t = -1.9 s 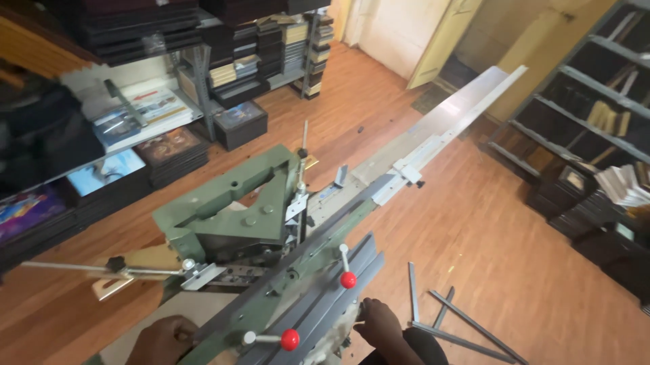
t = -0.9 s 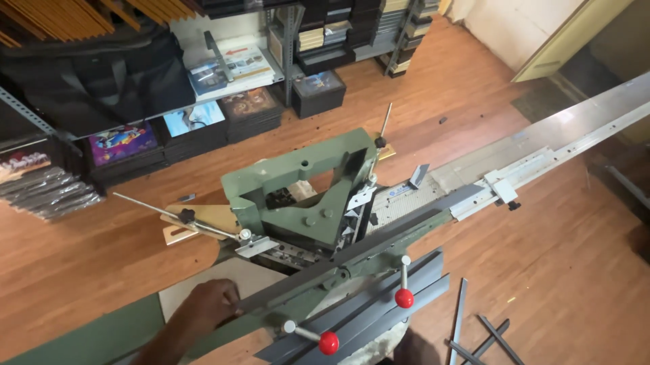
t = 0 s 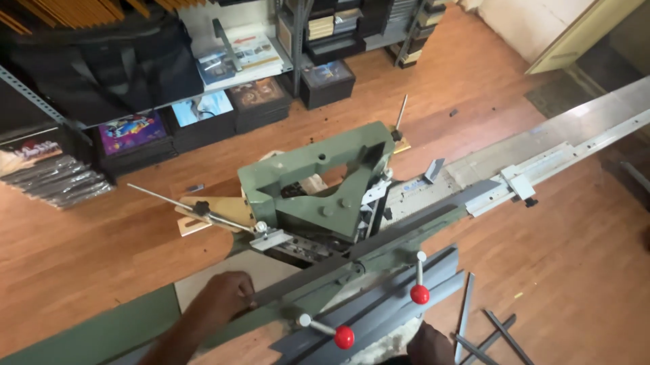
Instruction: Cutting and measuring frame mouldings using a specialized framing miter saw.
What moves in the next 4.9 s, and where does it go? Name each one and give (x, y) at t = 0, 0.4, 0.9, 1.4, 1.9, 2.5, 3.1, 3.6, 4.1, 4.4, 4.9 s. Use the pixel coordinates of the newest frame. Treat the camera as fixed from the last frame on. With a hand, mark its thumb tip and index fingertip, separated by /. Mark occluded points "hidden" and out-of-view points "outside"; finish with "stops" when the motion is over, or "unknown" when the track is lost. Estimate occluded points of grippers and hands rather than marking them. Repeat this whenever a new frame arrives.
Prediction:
grey frame moulding strip: (310, 276) (303, 281) (303, 282) (304, 282) (304, 280) (303, 278) (305, 285) (305, 280) (273, 286) (277, 290) (333, 263)
short mitred grey moulding piece: hidden hidden hidden hidden hidden hidden (425, 215) (417, 222) (413, 226) (454, 195) (491, 278)
green triangular cutter head: (325, 191) (331, 197) (327, 187) (335, 205) (329, 185) (333, 198) (330, 188) (330, 197) stops
left hand: (254, 305)/(247, 300) (252, 305)/(245, 302) (255, 304)/(248, 299) (254, 306)/(247, 302) (259, 305)/(252, 300) (252, 304)/(245, 299) (260, 311)/(252, 306) (255, 303)/(258, 299) (205, 323)/(213, 315) (211, 321)/(219, 309) (292, 280)/(297, 269)
right hand: (426, 348)/(428, 333) (423, 297)/(426, 282) (420, 337)/(423, 319) (411, 339)/(414, 323) (432, 326)/(435, 312) (446, 289)/(449, 277) (431, 326)/(433, 318) (473, 213)/(466, 202) (429, 218)/(424, 214) (457, 212)/(436, 204) (500, 294)/(501, 280)

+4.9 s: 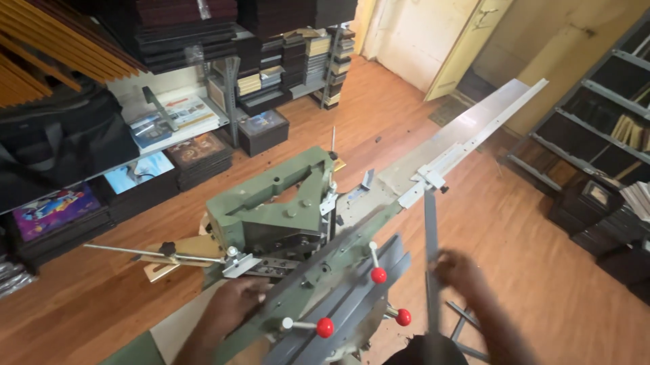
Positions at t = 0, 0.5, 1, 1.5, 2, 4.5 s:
grey frame moulding strip: (295, 277) (303, 273) (320, 258) (325, 252) (319, 253) hidden
short mitred grey moulding piece: (432, 259) (359, 289) hidden hidden hidden hidden
adjustment lever with red knob: (403, 317) (400, 319) (397, 320) (399, 318) (390, 317) (402, 342)
green triangular cutter head: (277, 205) (277, 205) (277, 205) (277, 205) (271, 205) (270, 261)
left hand: (259, 302)/(262, 291) (237, 313)/(236, 306) (242, 315)/(249, 301) (244, 311)/(255, 295) (245, 309)/(247, 306) unknown
right hand: (435, 264)/(434, 253) (358, 293)/(361, 303) (398, 320)/(400, 326) (398, 316)/(401, 318) (377, 322)/(386, 316) (375, 345)/(376, 334)

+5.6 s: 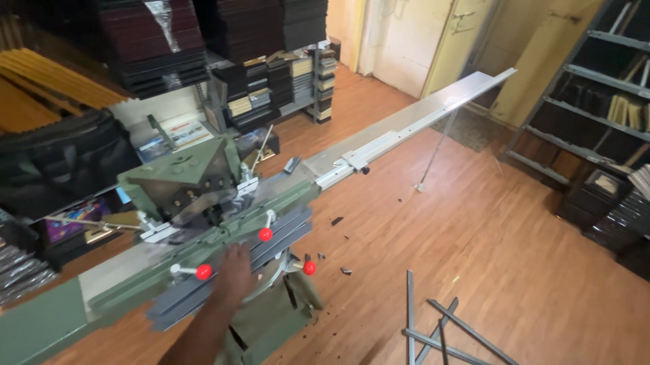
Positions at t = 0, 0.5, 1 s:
bundle of cut grey mouldings: (234, 269) (252, 257) (274, 249)
left hand: (259, 275)/(247, 240) (256, 282)/(240, 255) (259, 282)/(252, 265)

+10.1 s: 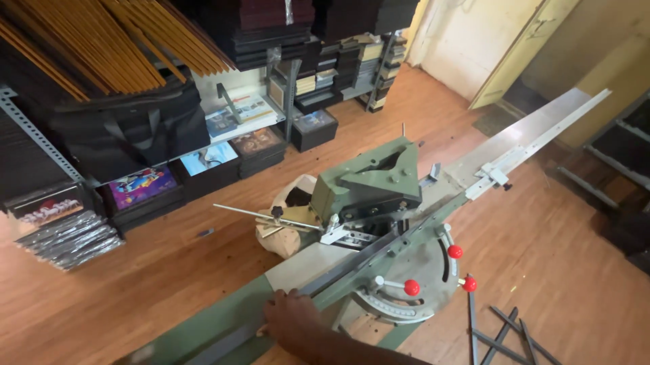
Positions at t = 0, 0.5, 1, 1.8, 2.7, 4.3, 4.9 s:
long grey frame moulding: (305, 292) (312, 297) (302, 295) (307, 311) (281, 316) (305, 323) (315, 322)
green triangular cutter head: (371, 182) (371, 182) (371, 182) (364, 182) (368, 198) (356, 203) (365, 200)

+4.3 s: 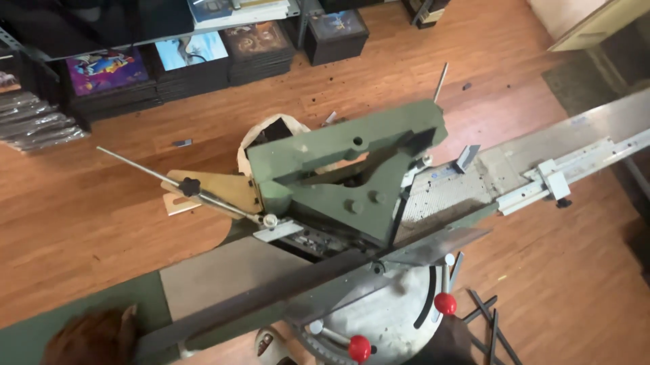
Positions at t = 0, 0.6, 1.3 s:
green triangular cutter head: (353, 177) (365, 178) (358, 163)
left hand: (134, 318)/(127, 319) (146, 313)/(134, 319) (150, 307)/(138, 319)
right hand: (437, 363)/(438, 361) (449, 322)/(449, 317) outside/(453, 362)

